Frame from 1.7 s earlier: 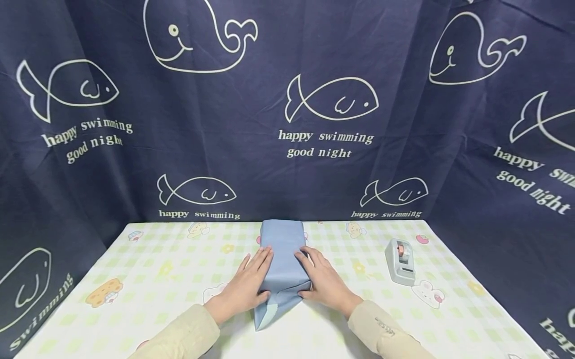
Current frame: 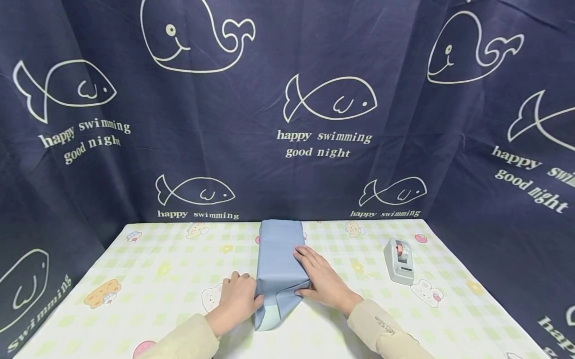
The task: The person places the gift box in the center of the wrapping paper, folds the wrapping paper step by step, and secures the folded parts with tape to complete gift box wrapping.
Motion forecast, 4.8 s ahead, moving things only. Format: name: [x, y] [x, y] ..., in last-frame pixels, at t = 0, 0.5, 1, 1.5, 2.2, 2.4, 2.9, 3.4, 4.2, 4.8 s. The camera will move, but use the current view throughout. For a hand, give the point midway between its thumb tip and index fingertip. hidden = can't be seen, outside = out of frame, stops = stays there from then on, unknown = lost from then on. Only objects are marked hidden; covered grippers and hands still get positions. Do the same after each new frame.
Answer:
left hand: [263, 302] [261, 309] [264, 308] [262, 278] [265, 280] [268, 277] [275, 277] [283, 278] [287, 278] [282, 274]

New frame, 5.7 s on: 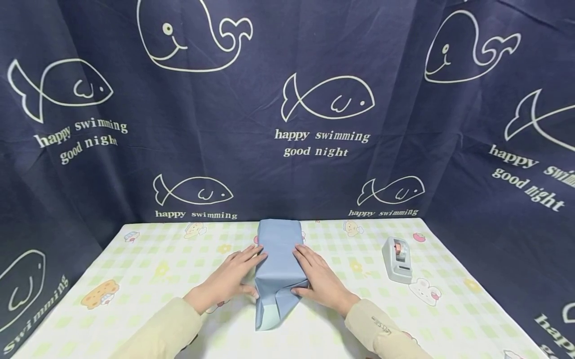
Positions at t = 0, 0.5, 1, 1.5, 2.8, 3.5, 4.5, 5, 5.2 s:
left hand: [268, 276] [274, 272] [274, 273] [271, 280] [278, 272] stops

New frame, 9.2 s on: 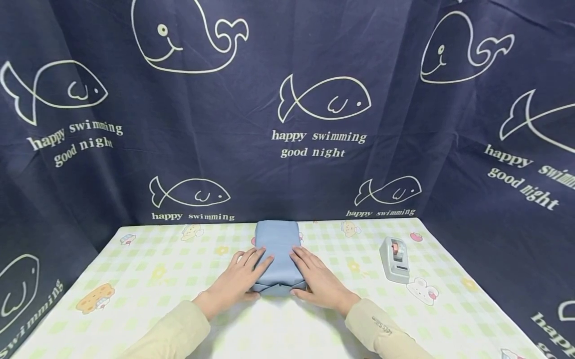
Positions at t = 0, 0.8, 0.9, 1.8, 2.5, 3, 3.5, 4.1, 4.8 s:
left hand: [272, 279] [272, 280] [274, 281] [279, 272] stops
right hand: [296, 274] [296, 273] [296, 273] [298, 275] [298, 274] [296, 271] [297, 271] [338, 247] [408, 257]

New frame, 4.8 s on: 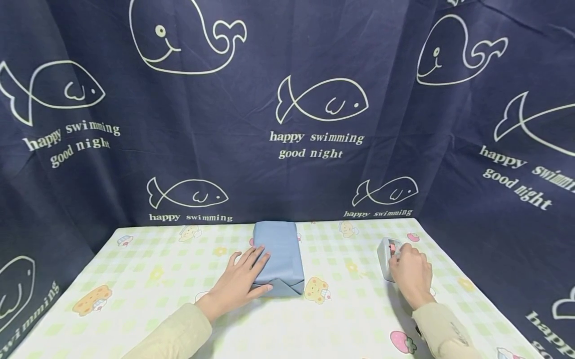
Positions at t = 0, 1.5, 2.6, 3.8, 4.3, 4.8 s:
right hand: [405, 256] [409, 262] [416, 261] [413, 271] stops

